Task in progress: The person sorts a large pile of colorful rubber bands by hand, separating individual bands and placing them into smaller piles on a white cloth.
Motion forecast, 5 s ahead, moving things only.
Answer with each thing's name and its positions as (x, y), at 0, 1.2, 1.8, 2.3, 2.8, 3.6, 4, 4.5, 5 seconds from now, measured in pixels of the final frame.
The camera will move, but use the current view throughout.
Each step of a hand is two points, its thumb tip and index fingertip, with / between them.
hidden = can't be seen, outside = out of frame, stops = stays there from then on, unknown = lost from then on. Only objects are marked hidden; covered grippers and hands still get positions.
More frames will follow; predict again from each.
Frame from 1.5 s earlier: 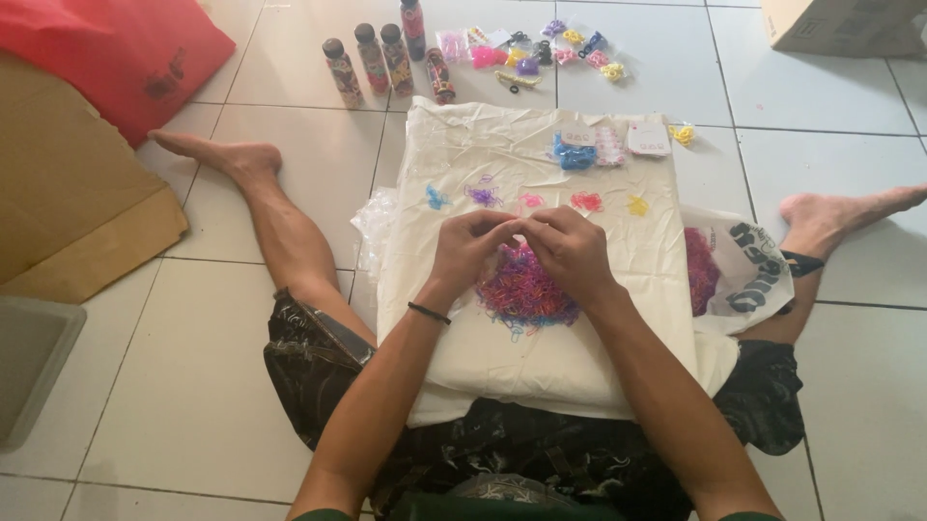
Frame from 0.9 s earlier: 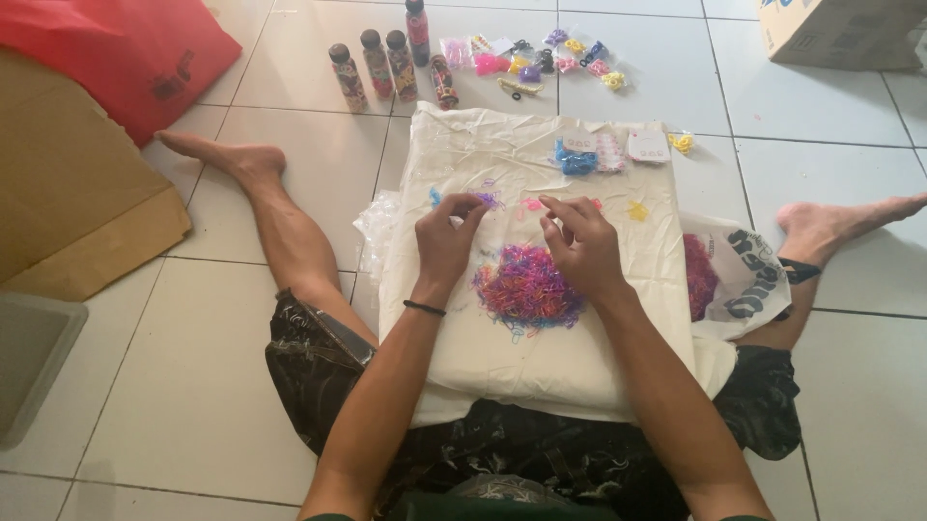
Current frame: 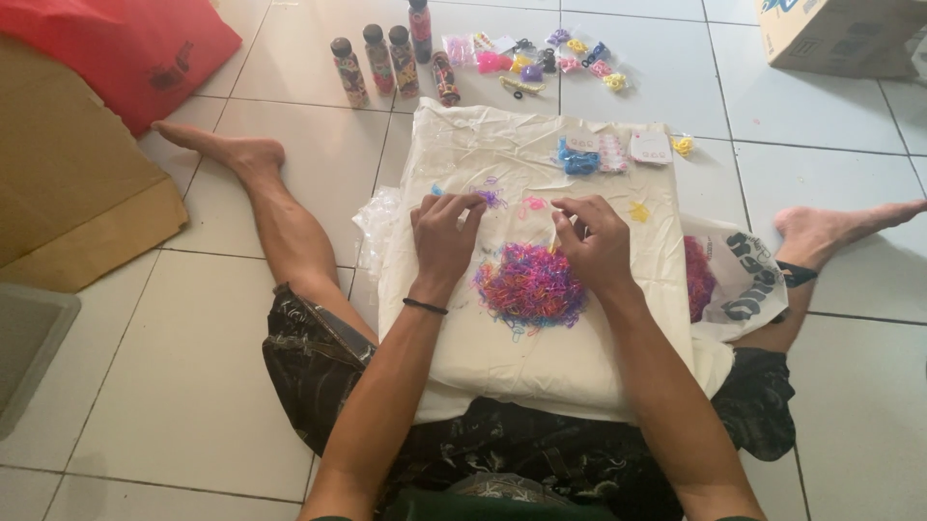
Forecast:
left hand: (481, 204)/(483, 199) (509, 244)/(511, 240) (510, 243)/(511, 238) (510, 243)/(509, 238) (522, 253)/(523, 250) (522, 240)/(522, 235) (524, 237)/(522, 232) (523, 238)/(518, 232) (513, 224)/(512, 219)
right hand: (555, 215)/(553, 201) (543, 228)/(541, 220) (526, 248)/(525, 245) (542, 238)/(538, 242) (544, 231)/(536, 241) (534, 240)/(532, 246) (531, 234)/(532, 248) (532, 232)/(533, 244) (538, 223)/(536, 233)

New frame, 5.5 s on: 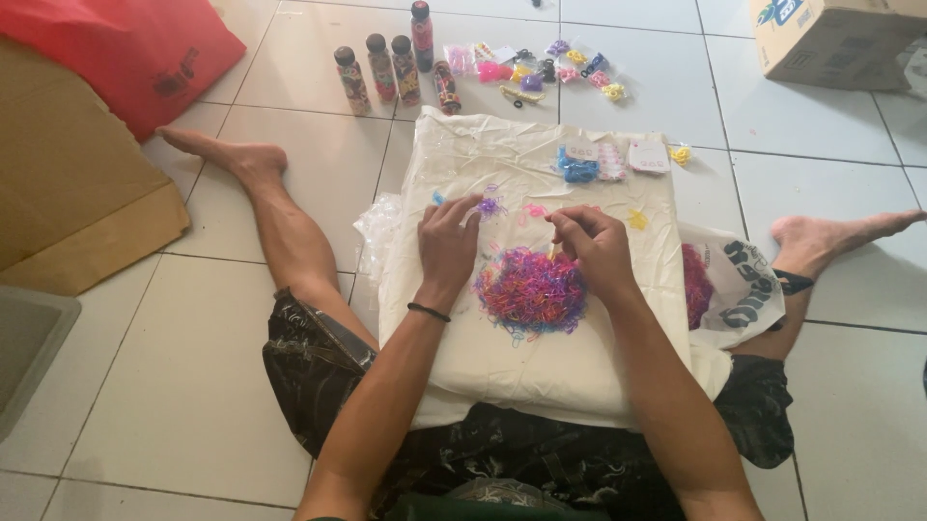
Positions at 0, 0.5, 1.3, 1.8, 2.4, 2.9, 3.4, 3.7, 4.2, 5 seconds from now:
left hand: (476, 213)/(482, 195) (513, 239)/(512, 239) (508, 232)/(509, 237) (528, 247)/(526, 241) (533, 255)/(523, 252) (526, 242)/(522, 241) (529, 253)/(526, 249) (526, 248)/(525, 245) (527, 246)/(524, 241) (525, 254)/(524, 248)
right hand: (559, 217)/(552, 224) (535, 252)/(532, 237) (546, 251)/(542, 251) (536, 253)/(533, 253) (543, 244)/(539, 244) (538, 244)/(533, 247) (540, 240)/(533, 244) (548, 235)/(542, 239) (537, 250)/(531, 251) (536, 242)/(532, 244)

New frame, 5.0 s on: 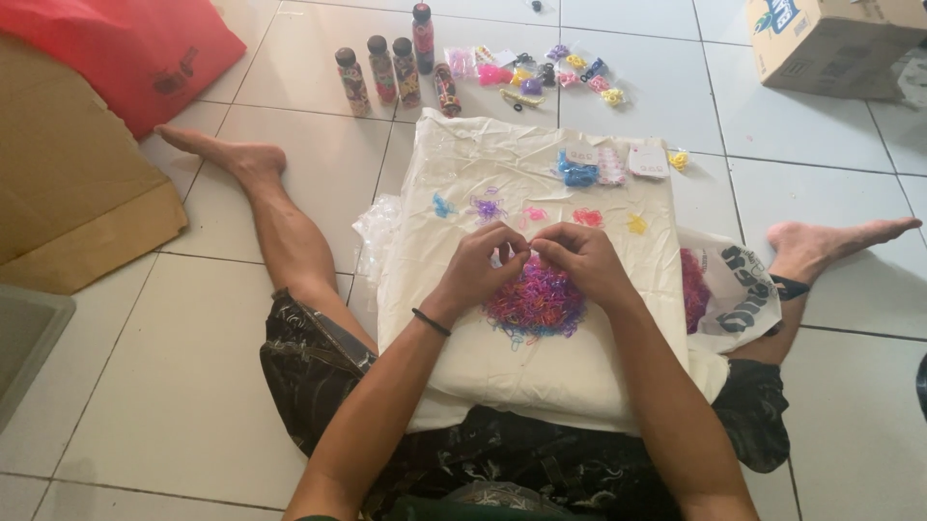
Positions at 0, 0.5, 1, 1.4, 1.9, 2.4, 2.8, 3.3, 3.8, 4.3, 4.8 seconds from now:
thin wooden stick: hidden hidden (552, 246) (556, 243) (570, 251) (587, 290) (592, 285) (590, 288) (581, 277) (591, 287) (590, 279)
left hand: (526, 256)/(525, 250) (527, 254)/(527, 247) (484, 212)/(482, 210) (483, 211)/(482, 202) (493, 214)/(488, 221) (492, 227)/(481, 199) (477, 254)/(493, 242) (493, 263)/(494, 259) (493, 265)/(496, 261) (490, 260)/(491, 257) (493, 261)/(492, 254)
right hand: (537, 244)/(532, 246) (533, 244)/(534, 239) (556, 223)/(551, 230) (558, 223)/(554, 229) (575, 216)/(566, 222) (592, 272)/(586, 272) (603, 279)/(596, 278) (598, 283)/(591, 284) (582, 283)/(578, 272) (594, 273)/(595, 269) (589, 280)/(586, 268)

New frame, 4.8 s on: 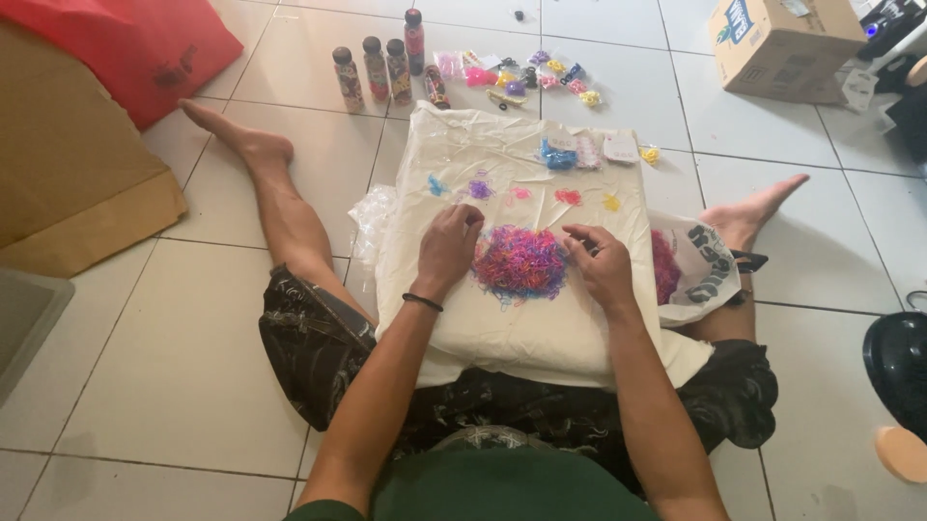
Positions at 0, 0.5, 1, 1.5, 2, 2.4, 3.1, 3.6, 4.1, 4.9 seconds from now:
left hand: (480, 226)/(479, 220) (481, 226)/(482, 221) (482, 228)/(482, 223) (483, 228)/(483, 223) (481, 228)/(483, 224) (482, 229)/(483, 223) (538, 246)/(533, 230) (536, 250)/(534, 243) (553, 243)/(551, 240) (516, 238)/(513, 231)
right hand: (565, 243)/(563, 235) (566, 237)/(563, 230) (560, 244)/(559, 234) (558, 240)/(549, 231) (559, 237)/(557, 233) (570, 234)/(565, 233) (560, 247)/(559, 242) (562, 243)/(560, 238) (566, 239)/(563, 236) (574, 227)/(570, 222)

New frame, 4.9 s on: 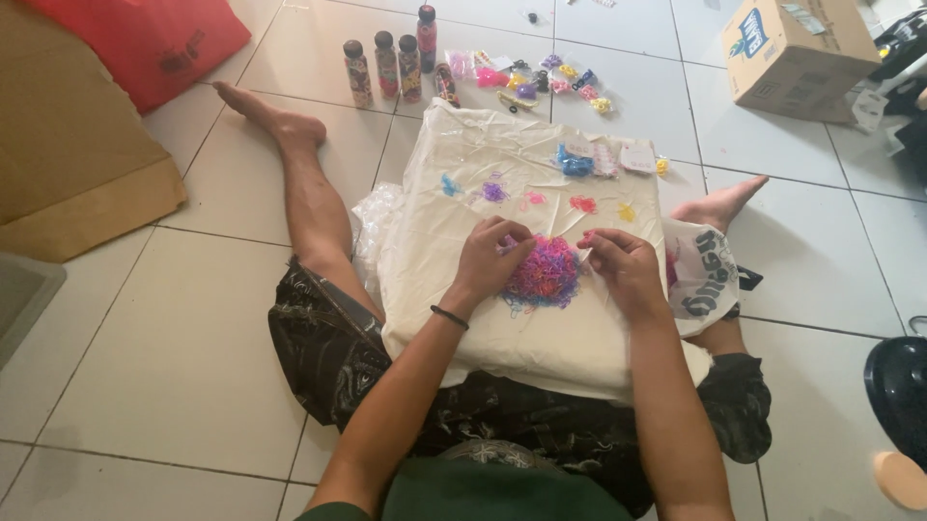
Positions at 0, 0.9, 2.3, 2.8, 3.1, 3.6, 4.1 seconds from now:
thin wooden stick: (584, 256) (552, 220) hidden hidden hidden hidden (560, 236)
right hand: (592, 238)/(588, 233) (549, 191)/(539, 184) (543, 246)/(545, 242) (546, 244)/(547, 239) (544, 246)/(545, 240) (542, 246)/(543, 239) (564, 230)/(564, 227)

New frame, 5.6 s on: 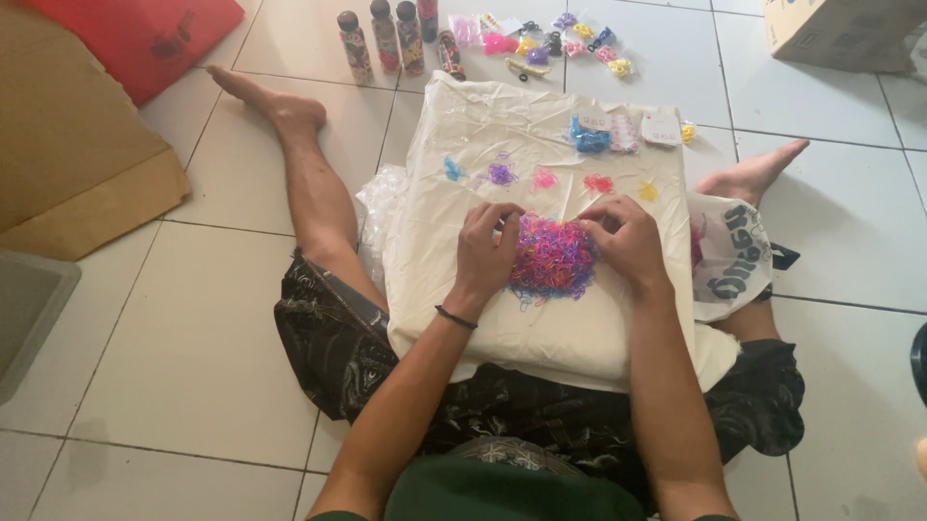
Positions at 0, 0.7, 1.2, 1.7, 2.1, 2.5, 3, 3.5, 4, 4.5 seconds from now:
left hand: (516, 216)/(523, 215) (517, 217)/(524, 216) (517, 216)/(524, 215) (518, 216)/(523, 215) (517, 217)/(523, 216) (535, 222)/(533, 218) (553, 239)/(551, 233) (547, 229)/(544, 228) (507, 172)/(502, 171) (463, 169)/(471, 174)
right hand: (580, 227)/(582, 218) (586, 222)/(589, 217) (584, 216)/(587, 206) (576, 231)/(574, 222) (586, 218)/(584, 218) (583, 220)/(580, 225) (559, 241)/(556, 239) (555, 237)/(550, 232) (587, 218)/(585, 208) (594, 215)/(591, 205)

